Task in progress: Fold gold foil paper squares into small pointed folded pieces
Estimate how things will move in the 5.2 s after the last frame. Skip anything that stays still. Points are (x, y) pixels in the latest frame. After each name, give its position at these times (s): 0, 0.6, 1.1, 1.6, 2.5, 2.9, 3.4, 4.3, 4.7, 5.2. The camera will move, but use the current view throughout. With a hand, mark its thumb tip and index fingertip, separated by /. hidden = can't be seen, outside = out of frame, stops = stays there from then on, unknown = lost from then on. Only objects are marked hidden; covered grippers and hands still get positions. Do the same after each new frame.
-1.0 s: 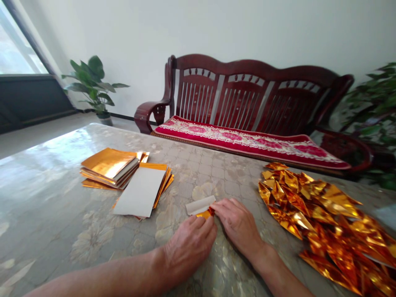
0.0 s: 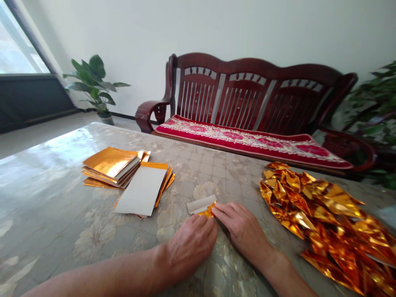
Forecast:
folded gold foil paper: (204, 209) (206, 211) (207, 210) (207, 207) (209, 206) (208, 211) (207, 210) (207, 214) (209, 214) (208, 218)
left hand: (209, 235)/(213, 234) (206, 227)/(213, 219) (204, 214)/(204, 215) (204, 226)/(209, 220) (203, 223)/(209, 219) (192, 218)/(202, 216) (200, 215)/(197, 219) (201, 209)/(199, 210) (204, 212)/(198, 217) (204, 214)/(199, 208)
right hand: (220, 217)/(212, 211) (221, 218)/(211, 211) (222, 217)/(211, 211) (221, 217)/(211, 212) (222, 212)/(212, 207) (222, 216)/(214, 213) (215, 211)/(219, 214) (217, 208)/(219, 210) (217, 209)/(221, 216) (215, 212)/(221, 213)

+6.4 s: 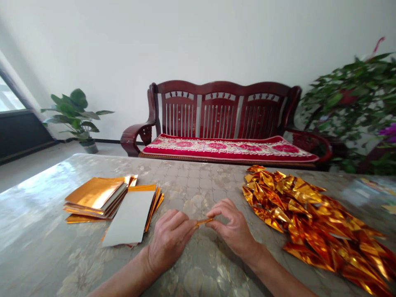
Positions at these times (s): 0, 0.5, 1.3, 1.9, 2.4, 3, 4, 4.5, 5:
folded gold foil paper: (202, 222) (202, 223) (203, 223) (199, 215) (205, 216) (206, 232) (207, 236) (206, 230) (206, 233)
left hand: (193, 225)/(196, 229) (192, 224)/(199, 223) (200, 224)/(201, 227) (193, 216)/(197, 220) (203, 229)/(207, 229) (202, 221)/(201, 220) (203, 221)/(199, 225) (196, 222)/(198, 226) (200, 221)/(198, 224)
right hand: (205, 220)/(208, 218) (206, 226)/(207, 223) (209, 219)/(207, 224) (202, 224)/(196, 220) (206, 217)/(211, 226) (205, 222)/(206, 225) (204, 223)/(203, 230) stops

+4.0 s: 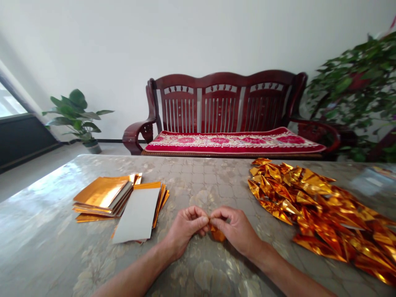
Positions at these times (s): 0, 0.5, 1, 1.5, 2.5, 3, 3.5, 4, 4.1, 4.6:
folded gold foil paper: (215, 231) (213, 226) (214, 228) (214, 226) (212, 213) stops
left hand: (210, 217)/(206, 221) (203, 217)/(205, 221) (207, 216)/(205, 219) (211, 219)/(206, 220) (205, 209)/(198, 211) (200, 205)/(195, 207) stops
right hand: (211, 218)/(210, 225) (211, 217)/(209, 222) (211, 217)/(210, 224) (212, 218)/(204, 218) (223, 206)/(216, 198) (223, 199)/(216, 200) (222, 205)/(215, 202) (223, 206)/(219, 206) (224, 205)/(221, 206) (221, 205)/(217, 203)

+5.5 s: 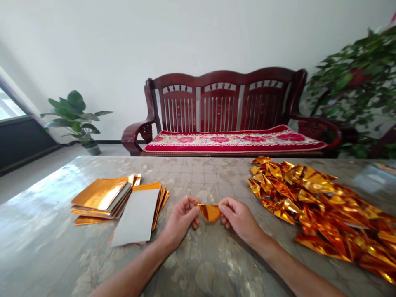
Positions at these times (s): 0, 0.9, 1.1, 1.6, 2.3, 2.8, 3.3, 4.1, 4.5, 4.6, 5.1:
folded gold foil paper: (210, 212) (209, 214) (209, 213) (209, 215) (209, 215) (210, 217) (209, 219) (210, 221) stops
left hand: (203, 204)/(199, 206) (203, 208)/(200, 210) (204, 208)/(200, 211) (203, 213)/(196, 208) (199, 214)/(198, 216) (197, 214)/(200, 216) (198, 215)/(203, 220) (202, 219)/(206, 222) stops
right hand: (219, 205)/(219, 211) (215, 209)/(212, 213) (215, 209)/(213, 212) (218, 210)/(212, 207) (219, 213)/(216, 218) (224, 213)/(214, 215) (224, 218)/(212, 217) (223, 219)/(216, 221) (222, 220)/(217, 223) (222, 220)/(216, 221) (222, 223)/(212, 222)

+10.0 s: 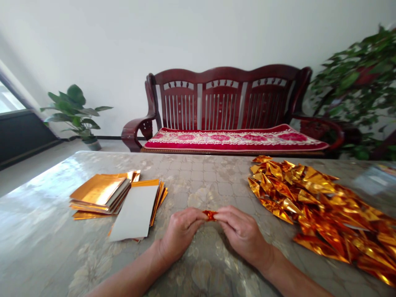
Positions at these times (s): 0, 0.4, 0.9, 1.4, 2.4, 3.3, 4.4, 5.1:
left hand: (204, 218)/(209, 221) (205, 221)/(210, 226) (206, 220)/(209, 225) (209, 223)/(212, 228) (204, 219)/(205, 217) (200, 218)/(208, 213) (201, 221)/(207, 220) (202, 215)/(207, 217)

